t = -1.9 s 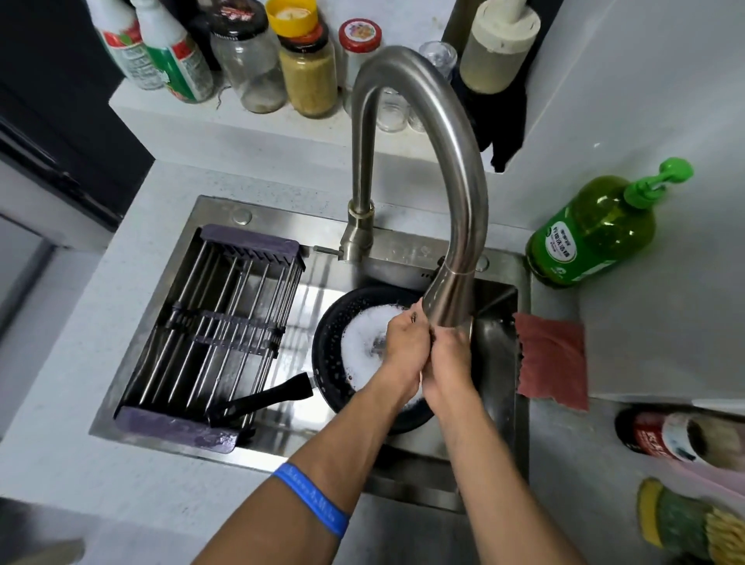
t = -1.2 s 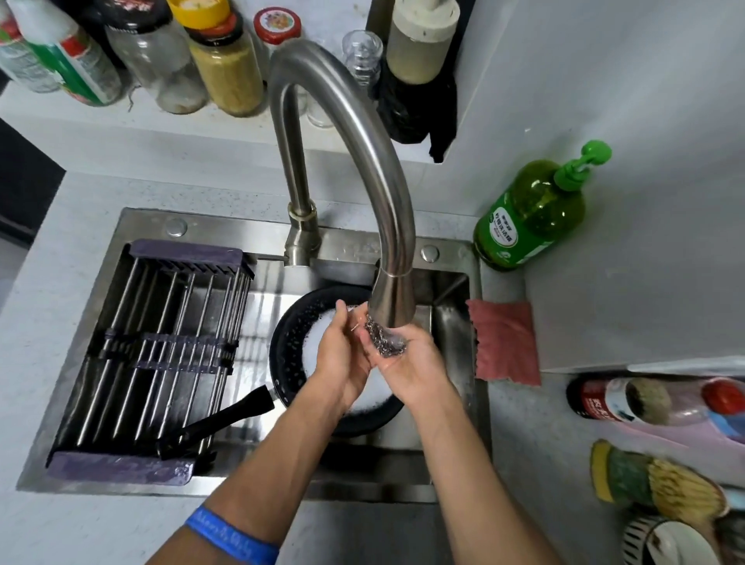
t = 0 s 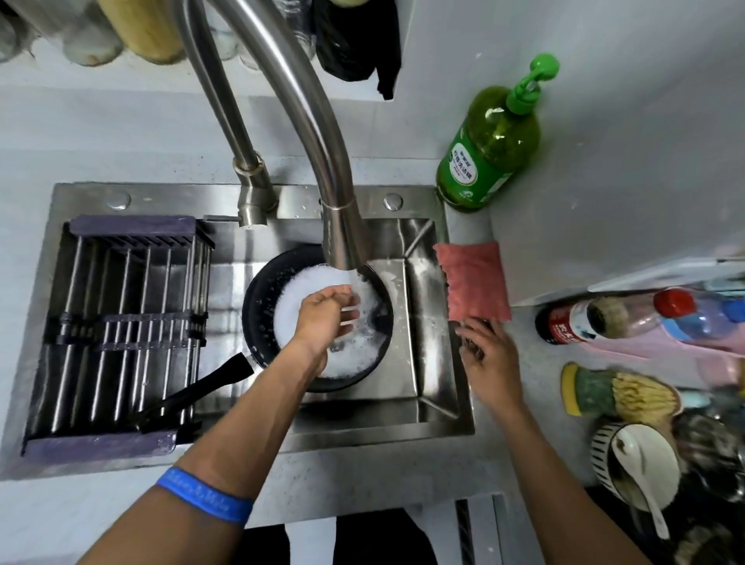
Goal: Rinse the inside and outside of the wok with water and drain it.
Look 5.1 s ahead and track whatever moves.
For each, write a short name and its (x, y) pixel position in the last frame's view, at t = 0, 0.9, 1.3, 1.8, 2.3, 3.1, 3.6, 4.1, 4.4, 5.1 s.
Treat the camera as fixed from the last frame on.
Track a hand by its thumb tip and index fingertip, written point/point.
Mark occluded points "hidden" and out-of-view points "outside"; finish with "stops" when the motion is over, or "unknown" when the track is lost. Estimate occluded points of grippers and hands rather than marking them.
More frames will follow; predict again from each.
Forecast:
black wok: (317, 317) (317, 317) (314, 322) (310, 326) (312, 322) (311, 322) (309, 323) (318, 320) (321, 320) (295, 308)
steel pull-out faucet spray head: (343, 235) (343, 235) (324, 266) (254, 275) (281, 247) (366, 268) (312, 332) (324, 320) (336, 313) (303, 259)
left hand: (343, 298)/(356, 292) (321, 288)/(338, 300) (211, 384)/(217, 375) (183, 390)/(204, 376) (189, 391)/(210, 372) (187, 397)/(209, 375) (191, 398)/(209, 377) (231, 383)/(221, 352) (251, 378)/(231, 368) (249, 389)/(230, 412)
right hand: (464, 353)/(458, 332) (347, 243)/(361, 196) (313, 250)/(337, 266) (247, 268)/(244, 266) (275, 244)/(274, 243) (358, 263)/(377, 277) (303, 320)/(330, 336) (319, 311)/(333, 329) (334, 289)/(353, 318) (300, 233)/(322, 258)

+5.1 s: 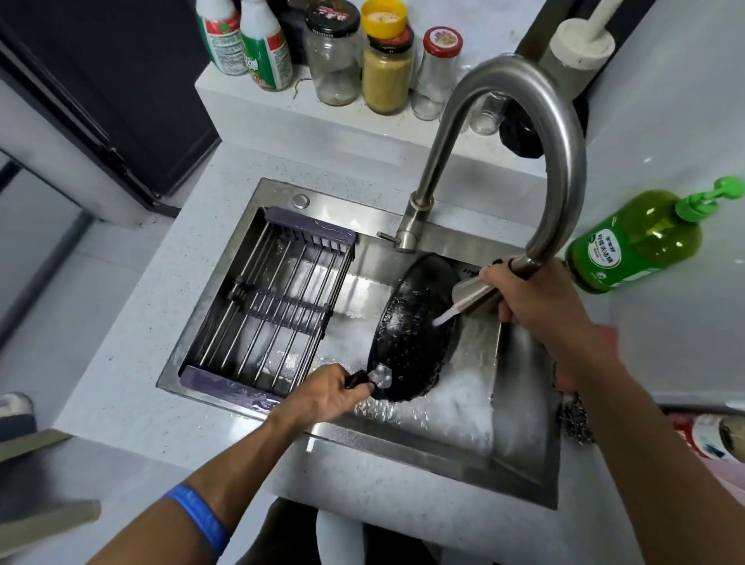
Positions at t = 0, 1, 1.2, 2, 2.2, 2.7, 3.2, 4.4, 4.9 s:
black wok: (413, 328) (438, 355) (437, 353) (410, 342) (399, 352) (414, 361) (420, 343) (421, 349) (416, 344)
steel pull-out faucet spray head: (483, 289) (498, 285) (498, 285) (498, 285) (498, 285) (498, 285) (467, 310) (487, 349) (472, 292)
left hand: (370, 384)/(350, 398) (329, 377)/(335, 357) (325, 372)/(330, 356) (331, 413)/(314, 401) (314, 423)/(298, 392) (338, 440)/(332, 416) (358, 444)/(350, 417) (347, 421)/(334, 403) (353, 428)/(339, 400)
right hand: (484, 268)/(492, 293) (499, 354)/(532, 330) (500, 401)/(498, 371) (399, 349)/(418, 323) (378, 347)/(383, 319) (491, 311)/(496, 296) (440, 308)/(453, 321) (459, 346)/(483, 360) (453, 297)/(467, 305)

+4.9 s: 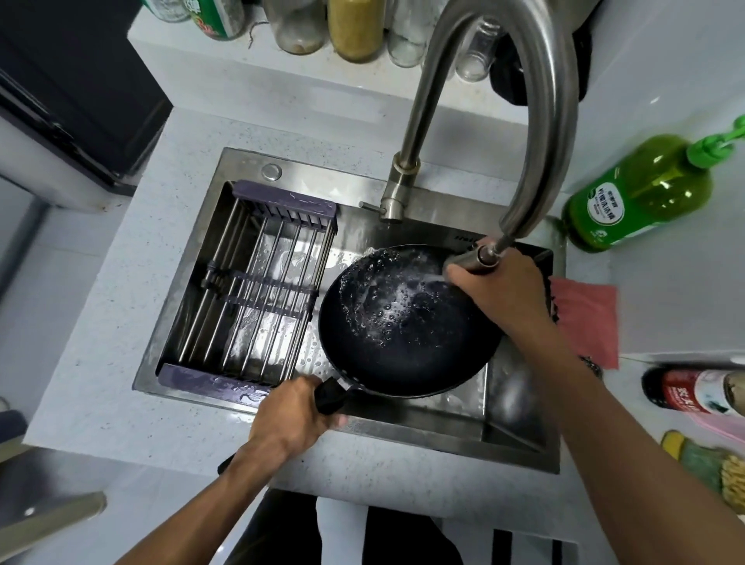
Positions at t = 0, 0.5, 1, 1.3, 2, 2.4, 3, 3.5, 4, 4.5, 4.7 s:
black wok: (410, 322) (408, 337) (455, 347) (453, 340) (419, 338) (418, 345) (412, 338) (387, 329) stops
steel pull-out faucet spray head: (468, 263) (480, 261) (480, 261) (480, 261) (480, 261) (480, 261) (480, 261) (480, 261) (466, 262) (409, 267) (426, 250)
left hand: (349, 415)/(331, 387) (337, 415)/(323, 392) (364, 433)/(343, 424) (381, 426)/(360, 423) (335, 407)/(324, 385) (330, 417)/(312, 408) (320, 406)/(318, 394) (331, 386)/(319, 373) (323, 380)/(318, 365) (332, 383)/(317, 363) (330, 383)/(316, 365)
right hand: (448, 271)/(463, 279) (485, 301)/(508, 272) (523, 322)/(524, 299) (534, 339)/(527, 294) (396, 324)/(418, 294) (401, 289)/(431, 270) (356, 344)/(364, 316) (431, 365)/(432, 353) (458, 240)/(468, 253) (393, 259)/(413, 275) (414, 243)/(434, 261)

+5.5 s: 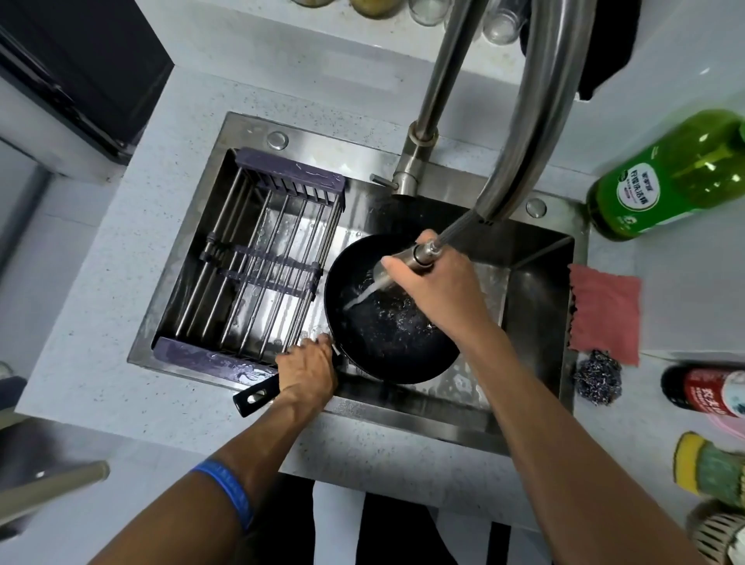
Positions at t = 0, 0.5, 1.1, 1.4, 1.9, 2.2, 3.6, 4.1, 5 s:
black wok: (396, 310) (406, 297) (400, 301) (395, 303) (414, 315) (428, 320) (430, 315) (425, 312) (457, 321)
steel pull-out faucet spray head: (405, 264) (480, 285) (476, 242) (485, 243) (493, 244) stops
left hand: (326, 358)/(317, 334) (370, 345)/(339, 357) (356, 376)/(328, 389) (346, 396)/(318, 392) (363, 410)/(340, 397) (378, 412)/(363, 405) (397, 413)/(371, 403) (351, 404)/(348, 394) (332, 351)/(344, 337)
right hand: (385, 259)/(411, 275) (467, 257)/(491, 289) (460, 219)/(480, 249) (479, 267)/(495, 251) (434, 274)/(455, 259) (426, 265)/(449, 251) (428, 300)/(443, 277) (493, 279)/(485, 280) (516, 356)/(515, 324)

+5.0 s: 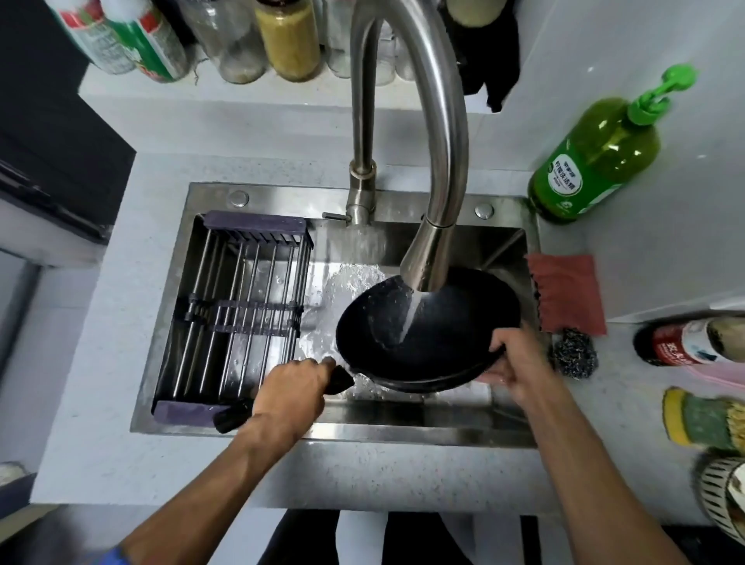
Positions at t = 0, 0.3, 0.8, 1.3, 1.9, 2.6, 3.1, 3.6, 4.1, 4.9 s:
black wok: (427, 328) (430, 318) (422, 336) (399, 323) (456, 338) (383, 366) (285, 370) (160, 284) (132, 279) (79, 279)
steel pull-out faucet spray head: (427, 255) (427, 255) (427, 255) (427, 255) (427, 255) (399, 260) (369, 237) (365, 252) (293, 252) (269, 251)
left hand: (319, 380)/(328, 365) (358, 414)/(337, 403) (327, 417)/(310, 395) (335, 412)/(313, 399) (366, 411)/(334, 408) (291, 425)/(257, 432) (152, 449)/(145, 447) (132, 422)/(71, 475) (115, 412)/(86, 439) (81, 400)/(42, 421)
right hand: (485, 350)/(483, 320) (497, 339)/(509, 302) (371, 323)/(383, 291) (397, 378)/(390, 369) (538, 285)/(545, 281) (375, 252)/(391, 264) (348, 233)/(352, 242) (350, 246)/(343, 253) (272, 250)/(261, 246) (243, 262)/(242, 274)

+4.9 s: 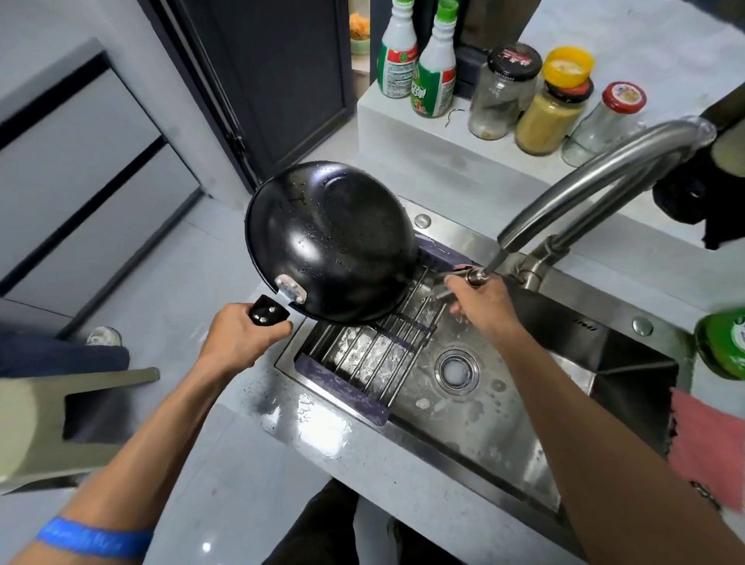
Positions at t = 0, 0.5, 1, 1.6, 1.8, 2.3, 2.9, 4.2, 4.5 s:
black wok: (332, 242) (376, 273) (369, 282) (371, 287) (379, 292) (387, 293) (392, 294) stops
steel pull-out faucet spray head: (462, 281) (523, 345) (508, 339) (507, 339) (508, 340) (509, 349) (485, 300) (668, 390) (659, 410)
left hand: (290, 330)/(267, 333) (339, 366)/(324, 370) (337, 376)/(329, 368) (336, 377)/(324, 365) (350, 387)/(326, 368) (356, 384)/(328, 361) (363, 386)/(352, 347) (424, 462)/(432, 436) (426, 458)/(431, 437)
right hand: (444, 282)/(437, 290) (514, 343)/(511, 341) (507, 338)/(501, 336) (505, 336)/(499, 335) (506, 339)/(500, 341) (507, 348)/(500, 353) (479, 303)/(482, 288) (660, 384)/(681, 406) (648, 401)/(662, 414)

